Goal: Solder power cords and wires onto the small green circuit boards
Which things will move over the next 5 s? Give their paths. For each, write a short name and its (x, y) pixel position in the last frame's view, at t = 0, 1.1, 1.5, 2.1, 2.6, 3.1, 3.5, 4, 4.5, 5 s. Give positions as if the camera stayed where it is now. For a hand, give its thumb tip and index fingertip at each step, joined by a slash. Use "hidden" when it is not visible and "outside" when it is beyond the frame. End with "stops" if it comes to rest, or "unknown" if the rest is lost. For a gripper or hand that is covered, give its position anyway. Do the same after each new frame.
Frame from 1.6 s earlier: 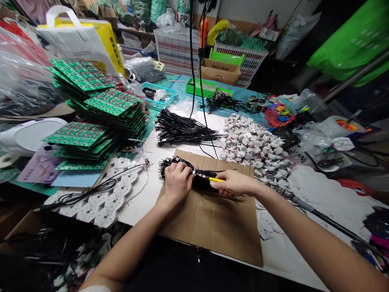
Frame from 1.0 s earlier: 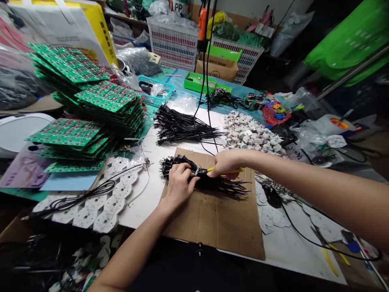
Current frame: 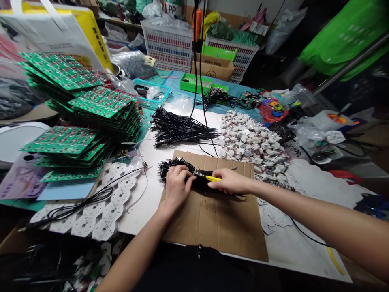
bundle of black power cords: (197, 178) (198, 176) (198, 177) (198, 177) (198, 177) (197, 176) (201, 177) (195, 175) (184, 160) (180, 123)
yellow utility knife: (211, 178) (211, 177) (222, 183) (219, 185) (216, 191) (209, 184) (225, 172) (202, 177) (199, 163) (191, 118)
left hand: (192, 175)/(191, 177) (191, 172)/(192, 174) (191, 171)/(192, 173) (191, 171)/(192, 174) (191, 172)/(191, 175) (190, 170)/(191, 173) (190, 172)/(190, 175) (187, 186)/(191, 187) (179, 171)/(179, 175) (169, 120)/(166, 125)
right hand: (207, 185)/(214, 183) (206, 182)/(212, 185) (209, 182)/(219, 187) (206, 179)/(213, 189) (204, 181)/(210, 191) (201, 182)/(206, 187) (220, 175)/(224, 171) (201, 189)/(203, 168) (198, 171)/(197, 157) (190, 128)/(190, 114)

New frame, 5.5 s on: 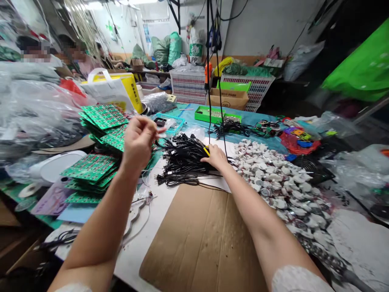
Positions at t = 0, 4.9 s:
left hand: (157, 122)/(151, 128) outside/(224, 252)
right hand: (201, 159)/(207, 149) (343, 265)/(343, 250)

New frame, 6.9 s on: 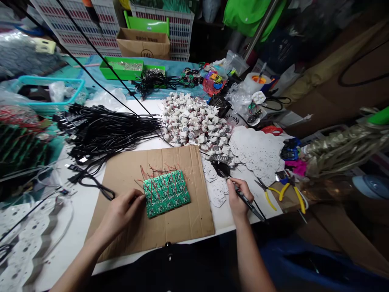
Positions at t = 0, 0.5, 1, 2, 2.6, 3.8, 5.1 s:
soldering iron: (243, 197) (245, 196) (246, 197) (186, 235) (184, 237) (182, 241) (180, 241)
black power cord: (97, 183) (87, 186) (75, 188) (53, 219) (51, 222) (59, 220) (57, 220)
right hand: (230, 180)/(230, 179) (233, 178)/(233, 180) (232, 180)/(233, 180) (173, 224)/(172, 220) (171, 227)/(169, 225) (169, 234)/(166, 230) (167, 234)/(164, 229)

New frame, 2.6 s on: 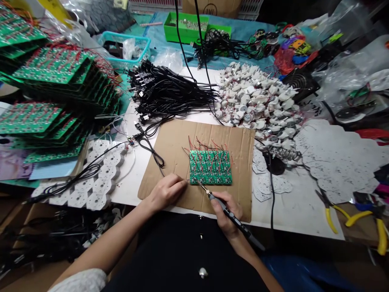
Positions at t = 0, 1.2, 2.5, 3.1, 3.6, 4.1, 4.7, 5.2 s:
soldering iron: (227, 211) (223, 214) (220, 212) (224, 212) (225, 210) (236, 205) (249, 196) (251, 198)
left hand: (182, 184)/(188, 183) (182, 188)/(191, 183) (183, 188)/(191, 183) (183, 188)/(190, 183) (183, 187)/(191, 183) (187, 181)/(189, 176) (168, 119)/(167, 122) (164, 132)/(164, 133)
right hand: (213, 198)/(212, 195) (209, 203)/(208, 198) (207, 202)/(206, 197) (211, 201)/(211, 196) (213, 200)/(212, 195) (225, 193)/(224, 188) (240, 185)/(239, 180) (241, 186)/(239, 181)

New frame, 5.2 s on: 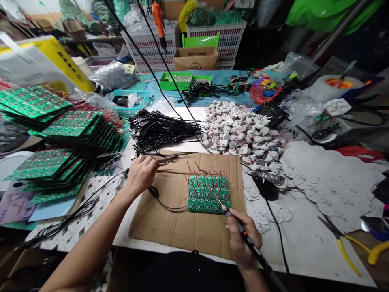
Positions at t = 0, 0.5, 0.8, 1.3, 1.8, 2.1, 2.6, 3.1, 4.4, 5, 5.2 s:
soldering iron: (242, 232) (243, 235) (242, 233) (215, 223) (204, 216) (205, 215) (204, 214) (204, 214) (217, 236) (215, 236) (219, 236)
black power cord: (146, 167) (151, 166) (145, 173) (143, 180) stops
left hand: (158, 165)/(158, 166) (195, 166)/(193, 169) (188, 172)/(187, 175) (186, 196)/(181, 198) stops
right hand: (230, 217)/(229, 211) (232, 219)/(230, 212) (230, 217)/(229, 211) (197, 203)/(196, 192) (191, 196)/(190, 186) (191, 197)/(191, 186) (191, 197)/(191, 186) (191, 197)/(190, 186) (206, 222)/(199, 214) (204, 220)/(196, 214) (208, 222)/(201, 213)

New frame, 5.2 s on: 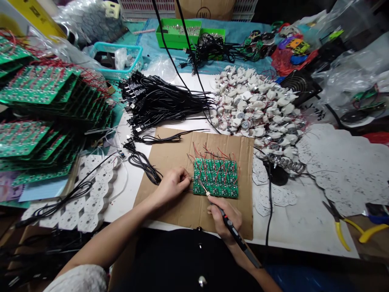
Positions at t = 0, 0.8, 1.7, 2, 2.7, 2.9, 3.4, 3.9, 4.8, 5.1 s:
soldering iron: (227, 221) (224, 218) (221, 220) (225, 220) (227, 221) (229, 221) (230, 222) (232, 220) (231, 218) (224, 208)
black power cord: (164, 139) (164, 139) (164, 139) (164, 139) (164, 139) (164, 139) (164, 139) (158, 140) (139, 155) (139, 155)
left hand: (188, 178)/(186, 182) (188, 179)/(187, 183) (188, 177)/(187, 181) (188, 177)/(187, 181) (189, 177)/(187, 181) (188, 177)/(187, 179) (191, 165)/(193, 162) (195, 143)/(192, 147) (188, 165)/(187, 168) (188, 165)/(188, 168)
right hand: (214, 206)/(208, 198) (211, 203)/(206, 196) (209, 203)/(202, 197) (213, 204)/(208, 197) (215, 205)/(211, 197) (216, 205)/(212, 197) (218, 205)/(214, 197) (219, 204)/(215, 196) (217, 200)/(212, 193) (211, 192)/(207, 184)

